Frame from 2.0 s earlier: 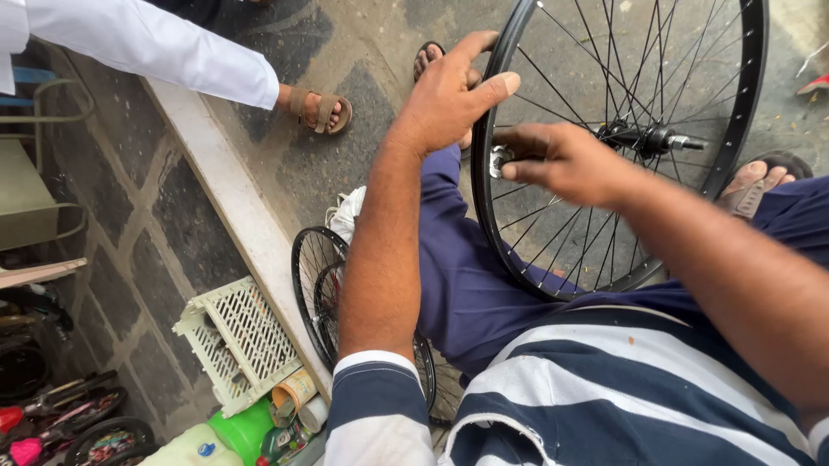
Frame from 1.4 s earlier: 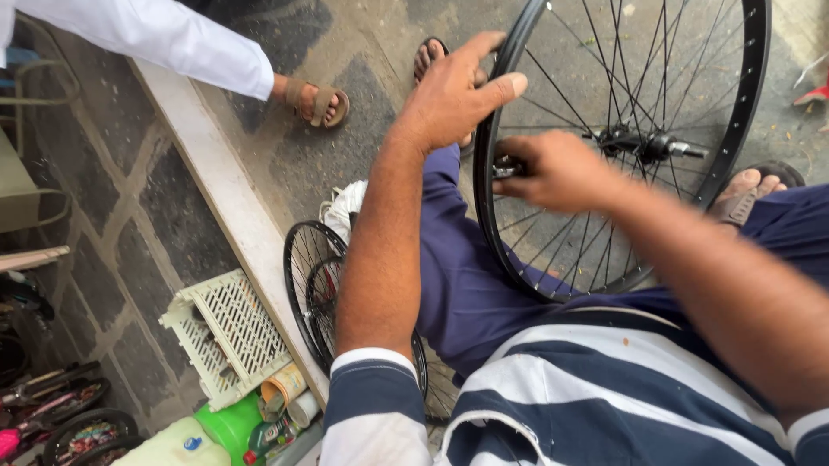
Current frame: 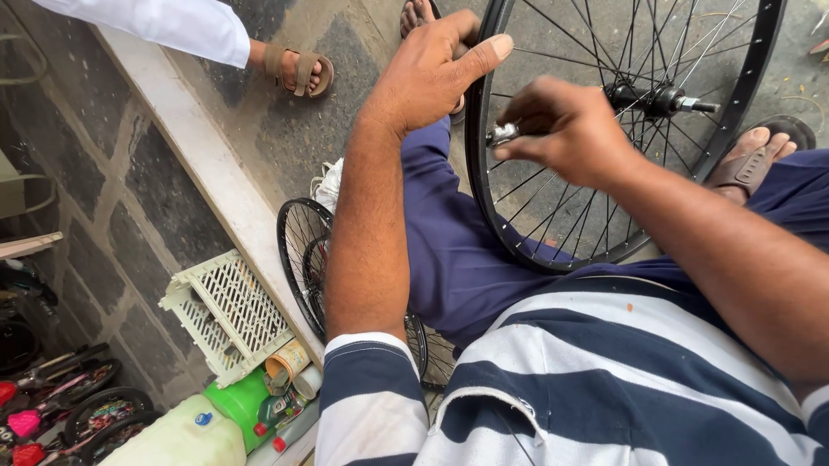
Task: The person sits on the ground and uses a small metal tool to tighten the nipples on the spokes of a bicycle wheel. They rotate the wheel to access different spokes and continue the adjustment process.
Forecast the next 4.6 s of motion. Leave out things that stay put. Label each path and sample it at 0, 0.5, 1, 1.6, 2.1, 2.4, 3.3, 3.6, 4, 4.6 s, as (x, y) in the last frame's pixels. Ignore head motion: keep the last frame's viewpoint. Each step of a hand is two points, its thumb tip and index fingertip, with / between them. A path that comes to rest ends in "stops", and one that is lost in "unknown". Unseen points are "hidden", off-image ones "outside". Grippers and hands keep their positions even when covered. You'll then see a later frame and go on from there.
small metal spoke wrench: (504, 133) (498, 137) (500, 141) (487, 138) (520, 118) (496, 119) (501, 129) (495, 129) (503, 134) (496, 147)
left hand: (506, 44)/(477, 65) (506, 49)/(478, 64) (505, 48)/(478, 62) outside (503, 57)/(477, 62) (502, 25)/(466, 60) (505, 33)/(470, 66) (504, 31)/(475, 63) (510, 33)/(479, 65) (534, 7)/outside
right hand: (502, 145)/(505, 119) (501, 157)/(507, 127) (485, 153)/(503, 125) (486, 163)/(495, 139) (520, 143)/(523, 122) (502, 119)/(496, 111) (497, 146)/(515, 120) (497, 143)/(484, 108) (494, 150)/(505, 110) (494, 163)/(494, 154)

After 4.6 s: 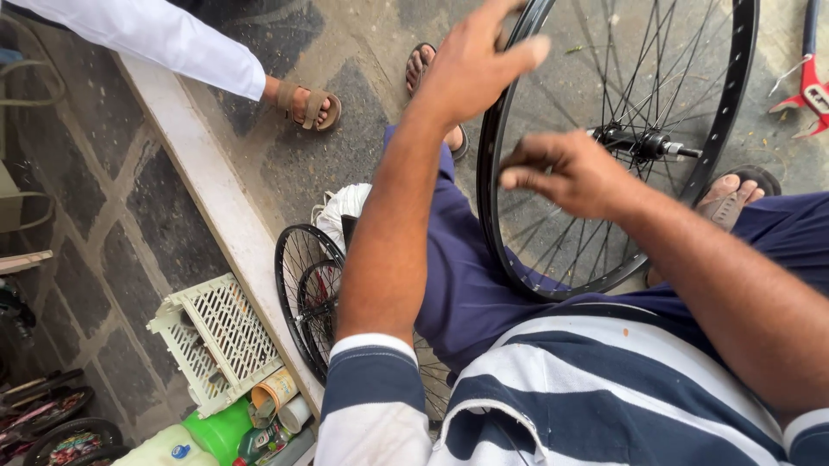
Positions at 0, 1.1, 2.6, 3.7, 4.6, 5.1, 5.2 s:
small metal spoke wrench: (505, 170) (527, 161) (504, 161) (499, 178) (532, 141) (506, 163) (506, 168)
left hand: (544, 48)/outside (512, 71)/(489, 101) (511, 68)/(489, 91) (528, 34)/(508, 22) (517, 96)/(499, 56) (507, 59)/(482, 93) (511, 60)/(482, 96)
right hand: (503, 184)/(503, 176) (526, 181)/(532, 160) (509, 181)/(500, 158) (505, 180)/(503, 173) (533, 157)/(535, 140) (504, 179)/(509, 144) (502, 186)/(500, 149)

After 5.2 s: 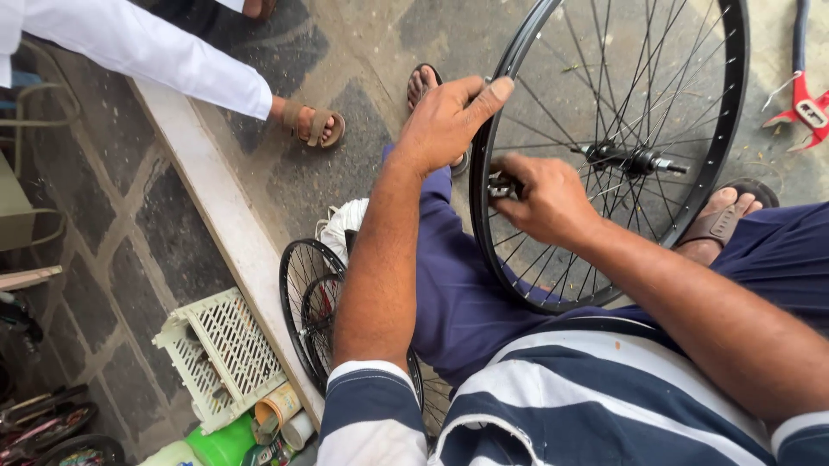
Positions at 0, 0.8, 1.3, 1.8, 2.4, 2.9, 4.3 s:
left hand: (503, 86)/(477, 119) (508, 85)/(484, 117) (509, 89)/(479, 120) (508, 87)/(477, 119) (523, 65)/(504, 51) (502, 116)/(484, 111) (507, 97)/(491, 100)
right hand: (498, 203)/(495, 168) (496, 215)/(489, 169) (500, 195)/(512, 178) (490, 191)/(494, 163) (502, 185)/(505, 181) (496, 197)/(498, 177) (496, 205)/(507, 183)

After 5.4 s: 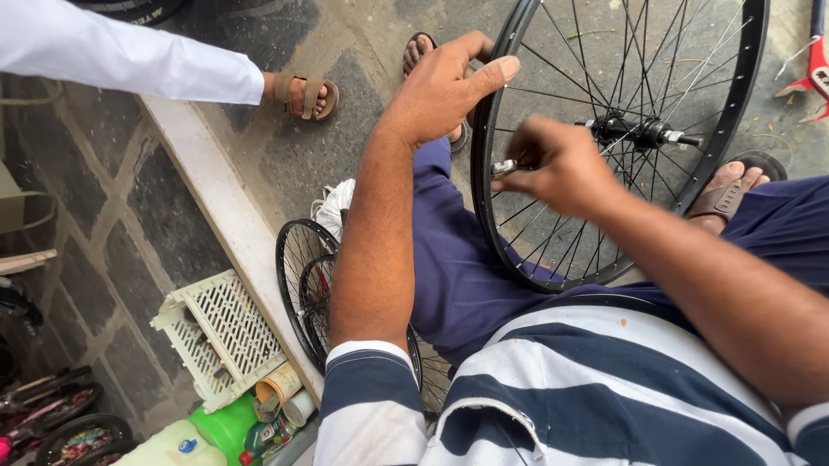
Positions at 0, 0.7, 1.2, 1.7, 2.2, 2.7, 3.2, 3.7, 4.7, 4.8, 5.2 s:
black spoked bicycle wheel: (624, 131) (618, 127) (623, 133) (621, 117) (591, 114) (592, 47) (564, 52) (540, 52) (584, 130) (589, 123) (612, 115)
small metal spoke wrench: (504, 167) (507, 174) (496, 139) (497, 138) (531, 93) outside outside outside (521, 162) (517, 161) (503, 151)
left hand: (514, 65)/(497, 68) (504, 58)/(492, 35) (498, 82)/(487, 70) (479, 56)/(479, 77) (463, 24)/(477, 54) outside outside outside (481, 98)/(462, 40) (485, 84)/(459, 30) (492, 80)/(466, 22)
right hand: (497, 187)/(512, 157) (510, 180)/(507, 166) (498, 140)/(495, 123) (499, 158)/(489, 131) (524, 118)/(538, 100) outside outside outside (527, 182)/(534, 161) (523, 182)/(528, 161) (508, 172)/(512, 152)

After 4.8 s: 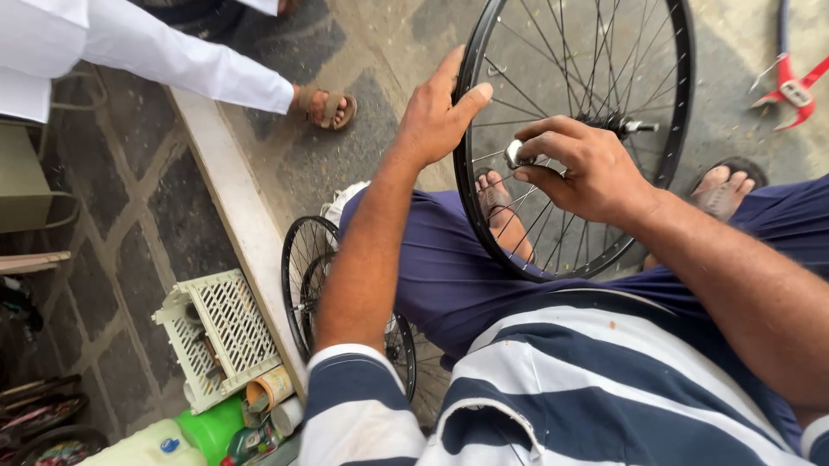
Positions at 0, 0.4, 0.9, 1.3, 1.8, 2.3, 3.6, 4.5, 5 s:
black spoked bicycle wheel: (580, 124) (599, 116) (606, 113) (608, 113) (600, 116) (606, 114) (615, 111) (617, 110) (602, 128)
small metal spoke wrench: (514, 154) (503, 146) (497, 166) (501, 164) (490, 161) (507, 204) (509, 166) (506, 166) (492, 187)
left hand: (489, 86)/(468, 39) (495, 82)/(474, 32) (480, 58)/(485, 52) (482, 62)/(488, 47) (486, 26)/(490, 25) (500, 120)/(485, 51) (507, 71)/(481, 106) (502, 69)/(488, 96) (500, 58)/(492, 57)
right hand: (519, 173)/(524, 154) (507, 164)/(511, 147) (495, 179)/(495, 147) (497, 177)/(506, 148) (496, 172)/(494, 157) (520, 217)/(511, 206) (507, 181)/(513, 160) (500, 192)/(497, 157) (497, 194)/(495, 176)

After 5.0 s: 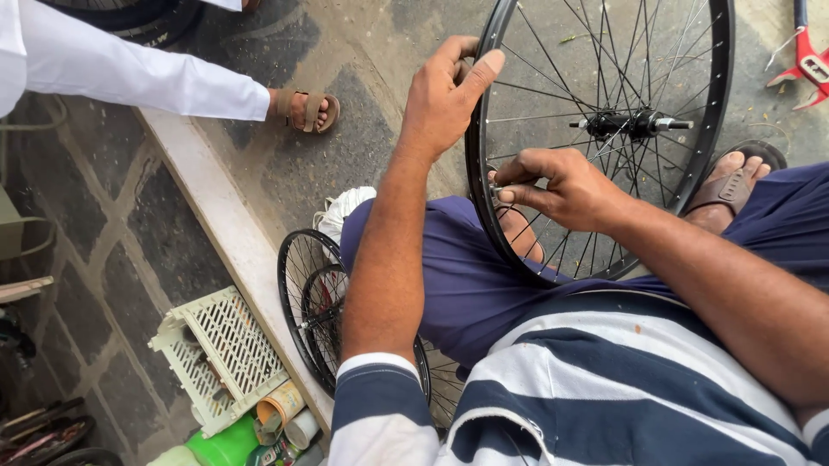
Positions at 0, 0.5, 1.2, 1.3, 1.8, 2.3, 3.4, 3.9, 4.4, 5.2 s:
black spoked bicycle wheel: (609, 124) (630, 106) (630, 109) (631, 106) (624, 118) (632, 109) (630, 110) (632, 115) (634, 114) (627, 112)
small metal spoke wrench: (496, 192) (510, 143) (508, 154) (510, 157) (517, 160) (503, 147) (505, 150) (509, 155) (511, 157) (534, 122)
left hand: (497, 58)/(487, 55) (499, 96)/(485, 92) (500, 74)/(480, 110) (499, 73)/(482, 106) (518, 54)/(497, 42) (508, 96)/(491, 111) (507, 99)/(485, 114) (509, 99)/(492, 114) (511, 99)/(496, 113) (482, 92)/(489, 85)
right hand: (503, 199)/(498, 180) (516, 153)/(517, 140) (507, 174)/(516, 150) (501, 175)/(505, 136) (519, 176)/(524, 158) (507, 143)/(507, 144) (508, 175)/(504, 142) (503, 171)/(513, 148) (497, 172)/(500, 137) (529, 147)/(535, 126)

